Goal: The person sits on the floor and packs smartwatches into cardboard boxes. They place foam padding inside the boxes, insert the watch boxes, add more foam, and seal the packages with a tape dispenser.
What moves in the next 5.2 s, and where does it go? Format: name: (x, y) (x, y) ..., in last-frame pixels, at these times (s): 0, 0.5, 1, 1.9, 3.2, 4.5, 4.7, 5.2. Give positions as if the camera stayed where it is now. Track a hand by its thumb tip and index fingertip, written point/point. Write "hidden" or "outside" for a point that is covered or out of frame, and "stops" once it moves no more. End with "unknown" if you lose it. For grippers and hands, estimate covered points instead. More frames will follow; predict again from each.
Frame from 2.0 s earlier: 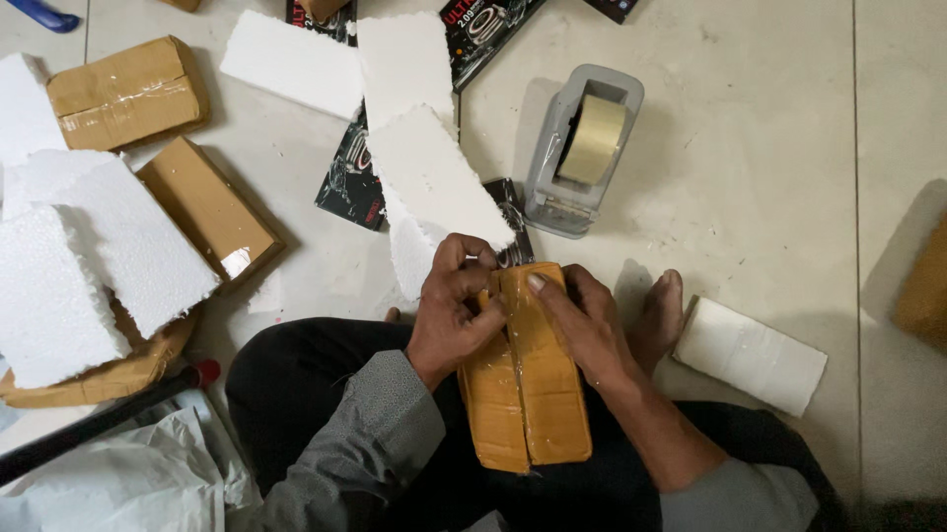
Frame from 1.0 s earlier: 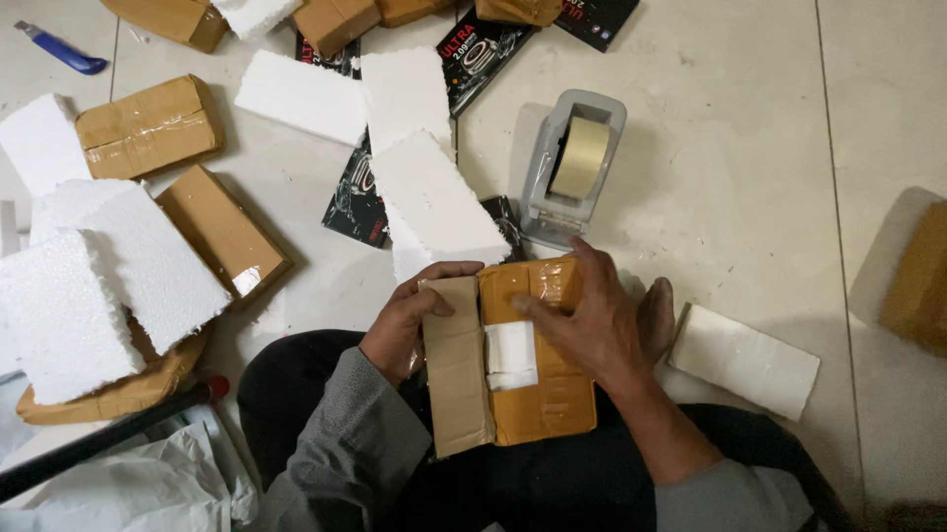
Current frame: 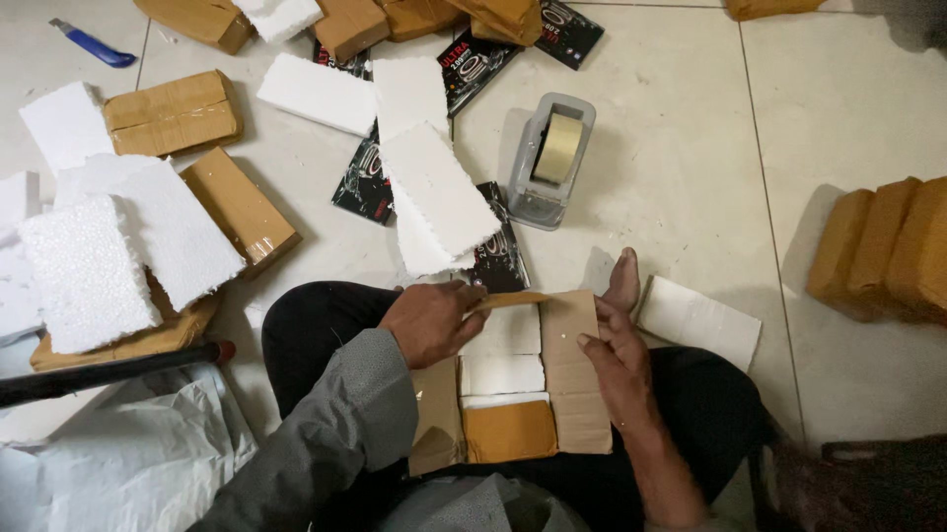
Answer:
taped brown cardboard box: (506, 381) (494, 379) (408, 370) (354, 373) (357, 378) (367, 380) (376, 398) (366, 356)
rough-edged white foam sheet: (440, 189) (440, 189) (440, 189) (440, 189) (436, 186) (471, 225) (299, 305) (421, 386)
left hand: (495, 314)/(480, 288) (475, 284)/(440, 314) (344, 295)/(317, 328) (305, 320)/(290, 318) (285, 331)/(286, 306) (286, 315)/(290, 305) (292, 311)/(289, 300) (312, 305)/(305, 294)
right hand: (582, 336)/(582, 296) (524, 402)/(517, 394) (494, 459)/(463, 421) (371, 444)/(315, 302) (432, 256)/(454, 196) (433, 370)/(430, 335) (378, 359)/(378, 316) (491, 402)/(486, 380)

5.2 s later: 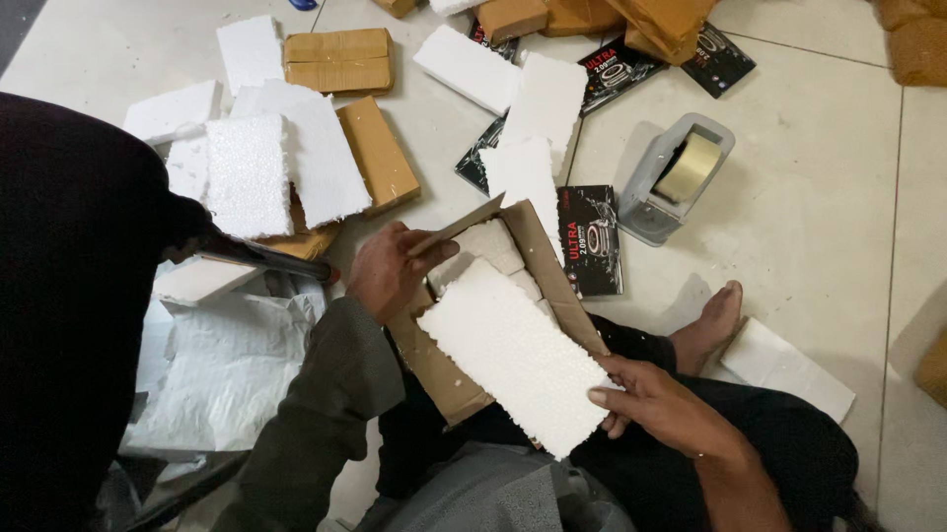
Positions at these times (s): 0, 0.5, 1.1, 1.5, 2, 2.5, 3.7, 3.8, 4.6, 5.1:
taped brown cardboard box: (481, 313) (491, 313) (467, 291) (470, 287) (494, 308) (527, 320) (564, 311) (570, 305) (580, 324) (591, 319)
rough-edged white foam sheet: (515, 358) (507, 311) (483, 277) (486, 278) (511, 299) (665, 397) (756, 223) stops
small white foam block: (521, 285) (521, 285) (521, 285) (521, 285) (521, 285) (521, 285) (521, 285) (521, 285) (615, 314) (624, 299)
left hand: (451, 252)/(440, 243) (449, 255)/(438, 240) (435, 259)/(406, 232) (435, 260)/(406, 235) (465, 276)/(434, 231) (476, 268)/(475, 243) (491, 277)/(494, 246) (497, 283)/(501, 245) (517, 300)/(511, 273) (546, 284)/(516, 247)
right hand: (591, 389)/(581, 369) (567, 351)/(576, 344) (561, 302)/(569, 296) (558, 311)/(564, 296) (576, 329)/(580, 312) (761, 407)/(740, 378) (621, 389)/(610, 358) (596, 367)/(618, 331) (557, 349)/(621, 306) (592, 329)/(594, 282)

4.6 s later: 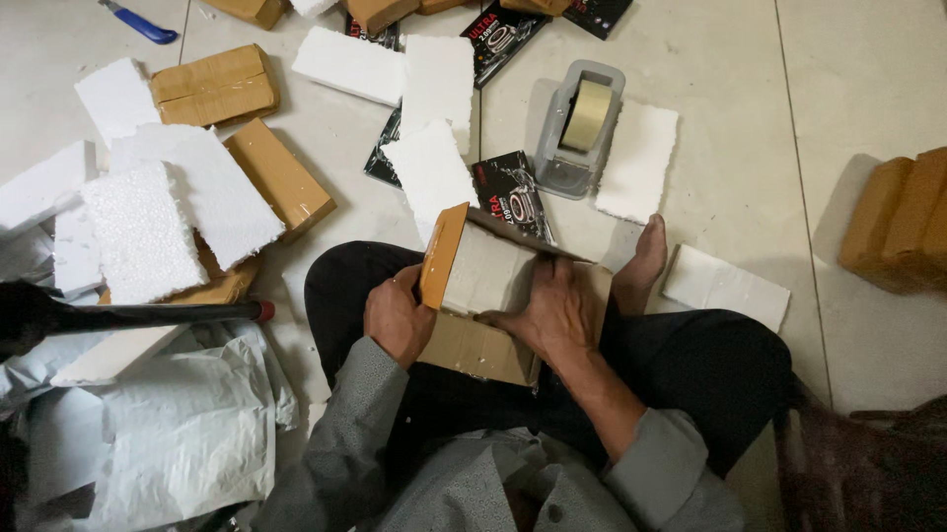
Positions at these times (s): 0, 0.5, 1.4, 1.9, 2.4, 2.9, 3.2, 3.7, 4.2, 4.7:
taped brown cardboard box: (503, 296) (508, 289) (501, 315) (505, 321) (525, 317) (517, 315) (514, 313) (511, 318) (512, 306) (522, 300)
narrow white foam block: (471, 270) (471, 270) (541, 284) (650, 348) (789, 320) (651, 280) (686, 269) (485, 280) (479, 283) (486, 271)
small white foam block: (509, 281) (515, 263) (498, 261) (586, 321) (797, 251) (558, 223) stops
left hand: (435, 288)/(424, 263) (454, 266)/(422, 236) (459, 274)/(436, 312) (462, 285)/(446, 283) (452, 284)/(443, 287) (446, 284)/(436, 292) (443, 285)/(437, 284) (449, 281)/(432, 313) (455, 281)/(433, 325) (456, 277)/(430, 319)
right hand: (487, 325)/(539, 269) (515, 298)/(506, 252) (517, 271)/(527, 257) (635, 293)/(632, 304) (849, 276)/(858, 271) (686, 232)/(687, 244) (729, 260)/(729, 256) (502, 276)/(517, 261) (501, 259)/(503, 253) (473, 307)/(501, 247)

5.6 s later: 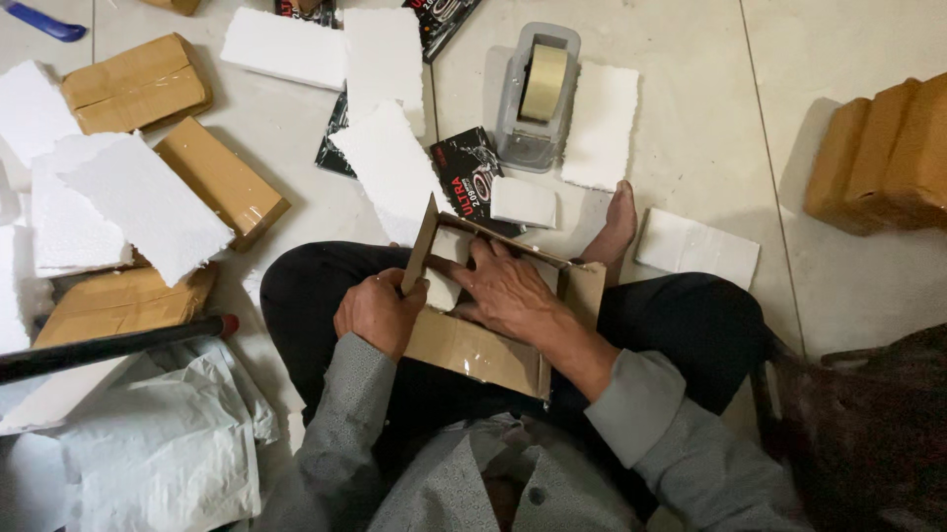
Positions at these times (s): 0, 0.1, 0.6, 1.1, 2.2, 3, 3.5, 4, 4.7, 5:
narrow white foam block: (445, 269) (451, 270) (457, 276) (453, 278) (453, 278) (453, 278) (453, 278) (456, 283) (465, 280) (465, 280)
smooth white foam block: (484, 335) (484, 335) (484, 335) (502, 327) (502, 317) (515, 307) stops
left hand: (425, 285)/(414, 281) (427, 287)/(414, 283) (436, 279)/(418, 285) (441, 290)/(415, 282) stops
right hand: (462, 317)/(455, 272) (461, 316)/(453, 265) (482, 311)/(459, 266) (528, 338)/(501, 301) (545, 298)/(533, 282) (530, 304)/(564, 280) (530, 303)/(549, 282) (468, 326)/(477, 255) (508, 343)/(516, 279) (502, 333)/(532, 283)

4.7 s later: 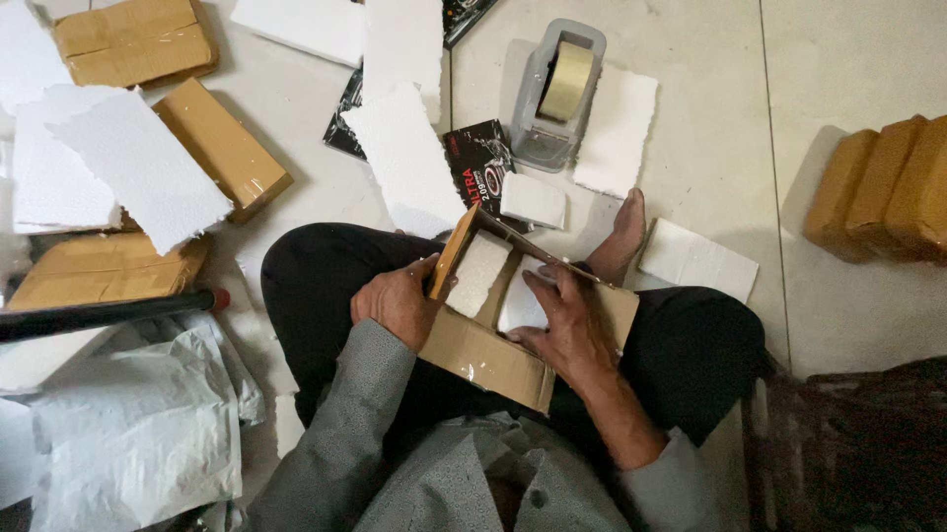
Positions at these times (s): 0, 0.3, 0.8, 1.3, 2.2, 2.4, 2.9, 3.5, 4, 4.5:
taped brown cardboard box: (515, 307) (514, 304) (512, 304) (510, 297) (495, 288) (489, 284) (488, 266) (489, 260) (497, 262) (516, 288)
jagged white foam sheet: (405, 155) (405, 155) (405, 155) (405, 155) (351, 166) (306, 217) stops
wide white foam sheet: (404, 41) (404, 41) (404, 41) (404, 41) (404, 41) (396, 46) (411, 38) (430, 61) stops
long white foam sheet: (299, 22) (299, 22) (299, 22) (299, 22) (299, 22) (299, 22) (299, 22) outside (642, 347) (579, 317)
left hand: (452, 278)/(434, 255) (451, 277)/(433, 255) (451, 286)/(435, 257) (432, 287)/(433, 247) (416, 272)/(425, 241) (418, 278)/(425, 238) (419, 279)/(421, 238) (416, 286)/(420, 246) (434, 253)/(423, 230) (457, 268)/(440, 250)
right hand: (511, 337)/(524, 275) (506, 327)/(540, 280) (513, 328)/(531, 283) (556, 158)/(549, 145) (381, 142)/(392, 124) (399, 98)/(446, 77) (393, 56)/outside outside (712, 297)/(704, 293) (658, 326)/(652, 312)

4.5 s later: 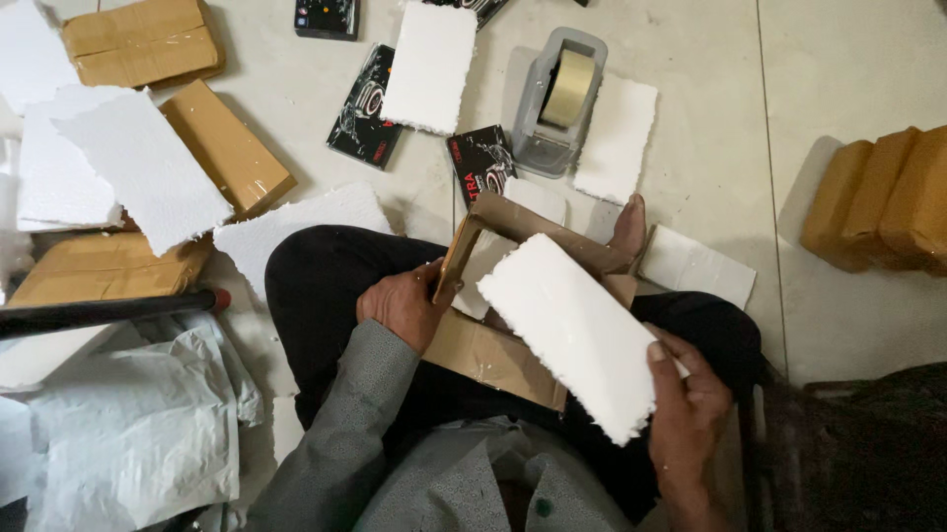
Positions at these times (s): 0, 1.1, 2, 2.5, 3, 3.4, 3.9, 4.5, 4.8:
taped brown cardboard box: (515, 303) (493, 308) (503, 296) (505, 286) (509, 287) (502, 292) (512, 305) (511, 286) (510, 294)
long white foam sheet: (577, 334) (504, 299) (509, 300) (506, 280) (502, 275) (499, 274) (517, 298) (516, 280) (514, 279)
left hand: (457, 282)/(440, 263) (441, 281)/(432, 236) (513, 365)/(592, 281) (526, 340)/(572, 271) (565, 343)/(580, 277) (547, 315)/(556, 284) (494, 313)/(504, 274) (492, 317)/(513, 232) (497, 312)/(509, 258)
right hand: (655, 345)/(649, 330) (578, 289)/(582, 279) (597, 302)/(615, 270) (588, 308)/(589, 298) (591, 316)/(604, 313) (584, 321)/(599, 318) (591, 325)/(607, 312) (547, 329)/(543, 267) (538, 324)/(532, 262)

